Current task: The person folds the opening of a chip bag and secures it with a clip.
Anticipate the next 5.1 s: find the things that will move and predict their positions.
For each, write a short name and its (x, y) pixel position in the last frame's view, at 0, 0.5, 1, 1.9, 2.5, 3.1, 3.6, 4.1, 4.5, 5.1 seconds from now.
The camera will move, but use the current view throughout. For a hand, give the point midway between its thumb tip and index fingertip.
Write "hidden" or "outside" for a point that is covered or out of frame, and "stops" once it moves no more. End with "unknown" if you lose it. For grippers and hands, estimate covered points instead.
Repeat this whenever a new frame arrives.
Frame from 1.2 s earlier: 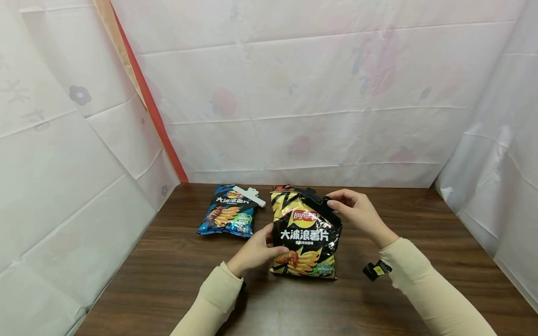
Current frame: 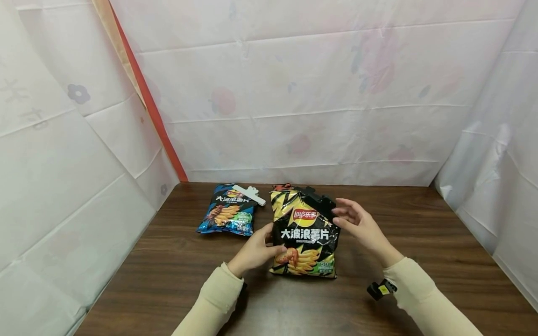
yellow and black chip bag with black clip: (304, 234) (305, 234) (305, 233) (318, 232) (334, 229) (347, 226) (353, 223) (360, 217) (366, 213) (368, 211)
left hand: (280, 238) (278, 236) (279, 236) (291, 231) (304, 228) (318, 226) (322, 226) (330, 227) (336, 230) (340, 230)
right hand: (329, 210) (323, 237) (320, 245) (333, 240) (349, 238) (363, 233) (371, 229) (374, 224) (378, 220) (381, 215)

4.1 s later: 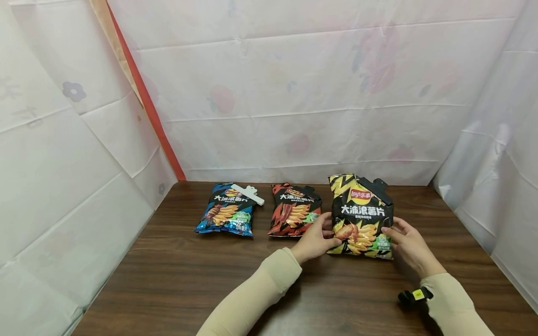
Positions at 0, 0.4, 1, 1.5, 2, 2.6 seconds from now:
left hand: (331, 226) (337, 229) (341, 229) (344, 229) stops
right hand: (375, 223) (379, 219) (381, 214) (384, 211) (386, 210) (391, 211)

